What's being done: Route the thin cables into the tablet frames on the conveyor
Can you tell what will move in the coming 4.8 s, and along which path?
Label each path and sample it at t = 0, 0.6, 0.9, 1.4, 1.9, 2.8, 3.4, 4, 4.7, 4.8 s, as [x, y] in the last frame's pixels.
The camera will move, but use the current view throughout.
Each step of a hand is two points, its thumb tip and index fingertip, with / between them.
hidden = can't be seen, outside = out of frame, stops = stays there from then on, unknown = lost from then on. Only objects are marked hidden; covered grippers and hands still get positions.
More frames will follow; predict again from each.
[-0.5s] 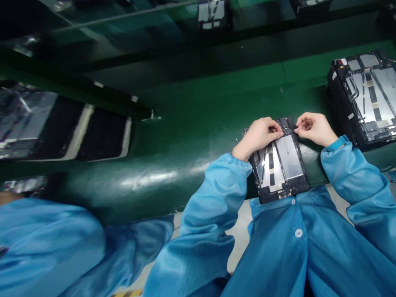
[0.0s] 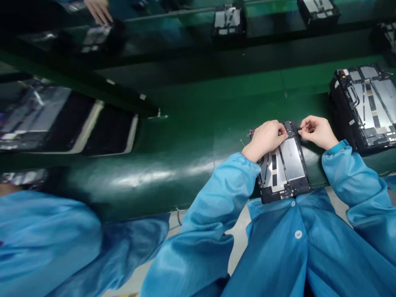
black tablet frame with silver panels: [282, 163] [280, 163] [279, 162] [278, 162] [279, 162] [278, 164] [271, 166] [275, 163] stops
left hand: [283, 135]/[284, 137] [288, 131]/[286, 132] [286, 131]/[286, 133] [286, 132]/[286, 132] [286, 131]/[285, 133] [280, 125]/[281, 123] [251, 167]/[257, 166] [264, 177]/[256, 156] [261, 168]/[254, 153] [261, 167]/[254, 153]
right hand: [296, 133]/[301, 129] [290, 132]/[292, 127] [289, 133]/[292, 128] [287, 134]/[293, 128] [289, 133]/[294, 126] [290, 133]/[295, 126] [261, 169]/[260, 170] [264, 159]/[261, 163] [261, 155]/[259, 159] [261, 155]/[259, 159]

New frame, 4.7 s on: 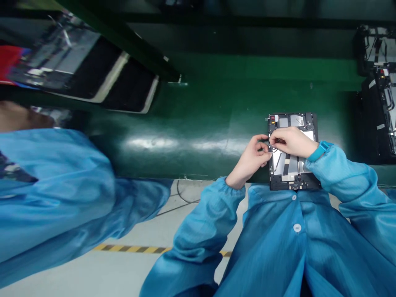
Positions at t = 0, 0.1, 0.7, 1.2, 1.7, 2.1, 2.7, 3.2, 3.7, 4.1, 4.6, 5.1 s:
black tablet frame with silver panels: [294, 152] [294, 151] [294, 151] [294, 152] [295, 152] [295, 152] [295, 152] [225, 129] [184, 122] stops
black tablet frame with silver panels: [378, 48] [378, 48] [378, 48] [378, 48] [378, 48] [378, 48] [378, 48] [378, 48] [378, 48] outside outside [290, 136]
left hand: [273, 156]/[267, 140] [273, 155]/[268, 139] [271, 154]/[269, 139] [270, 146]/[267, 136] [271, 140]/[266, 130] [275, 131]/[268, 126] [275, 136]/[274, 136] [214, 119]/[211, 107] [287, 83]/[288, 76] [296, 71]/[305, 62] [287, 62]/[291, 48] [266, 169]/[276, 153]
right hand: [274, 143]/[272, 147] [275, 143]/[271, 147] [275, 140]/[272, 143] [274, 133]/[270, 135] [275, 127]/[271, 127] [279, 126]/[274, 124] [309, 133]/[315, 115] [289, 127]/[291, 107] [305, 118]/[300, 113] [301, 118]/[295, 116] [306, 111]/[301, 111] [305, 131]/[307, 121]

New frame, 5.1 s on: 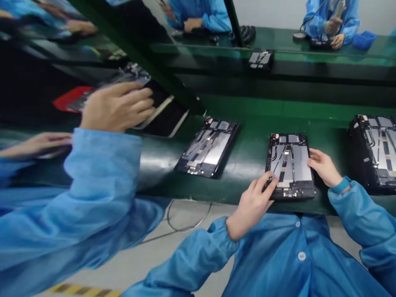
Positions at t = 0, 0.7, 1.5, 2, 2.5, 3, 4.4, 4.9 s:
black tablet frame with silver panels: [290, 166] [295, 185] [295, 183] stops
left hand: [267, 195]/[278, 180] [283, 168]/[283, 168] [268, 169]/[269, 167] [276, 163]/[275, 159] [276, 162]/[275, 160] [277, 155]/[278, 160] [288, 170]/[288, 164] [293, 168]/[295, 157]
right hand: [304, 159]/[306, 150] [300, 143]/[308, 143] [297, 155]/[296, 156] [294, 162]/[292, 164] [295, 168]/[291, 168] [298, 166]/[293, 164] [307, 166]/[308, 160] [310, 162]/[314, 153]

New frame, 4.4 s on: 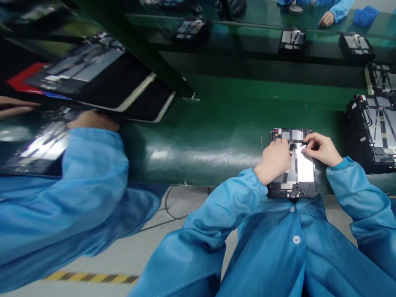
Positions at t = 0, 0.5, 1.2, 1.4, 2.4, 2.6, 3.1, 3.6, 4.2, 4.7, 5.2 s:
left hand: [284, 152]/[285, 147] [289, 151]/[291, 140] [300, 142]/[301, 144] [302, 141]/[302, 144] [304, 136]/[303, 139] [304, 136]/[303, 139] [261, 153]/[269, 149] [265, 158]/[267, 137] [274, 173]/[274, 152] [273, 163]/[272, 147] [273, 162]/[271, 147]
right hand: [303, 148]/[304, 142] [306, 144]/[310, 136] [308, 143]/[312, 137] [308, 144]/[314, 137] [306, 140]/[311, 134] [306, 140]/[311, 135] [310, 134]/[313, 130] [283, 165]/[280, 168] [277, 153]/[276, 157] [277, 151]/[275, 155] [277, 150]/[275, 154]

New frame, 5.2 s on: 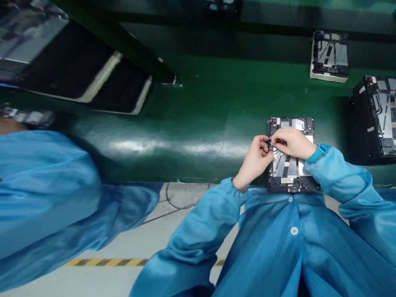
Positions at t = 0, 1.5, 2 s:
left hand: [271, 155]/[268, 139] [271, 138]/[266, 125] [276, 132]/[267, 124]
right hand: [275, 142]/[273, 146] [276, 129]/[272, 127] [278, 129]/[275, 127]

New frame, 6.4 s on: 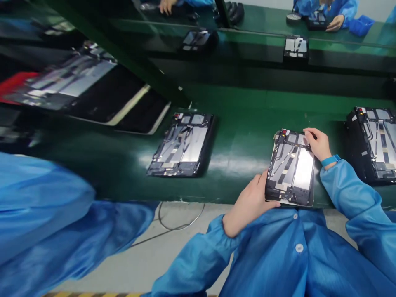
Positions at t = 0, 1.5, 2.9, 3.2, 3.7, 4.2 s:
tablet frame with white rim: [292, 167] [298, 175] stops
left hand: [278, 207]/[274, 170] [262, 171]/[259, 166] [277, 151]/[277, 155] [278, 151]/[278, 155] [285, 159]/[283, 160] [289, 165]/[288, 161]
right hand: [306, 132]/[302, 132] [296, 153]/[295, 152] [295, 160]/[290, 157] [294, 161]/[289, 158] [306, 147]/[305, 146] [307, 159]/[305, 161]

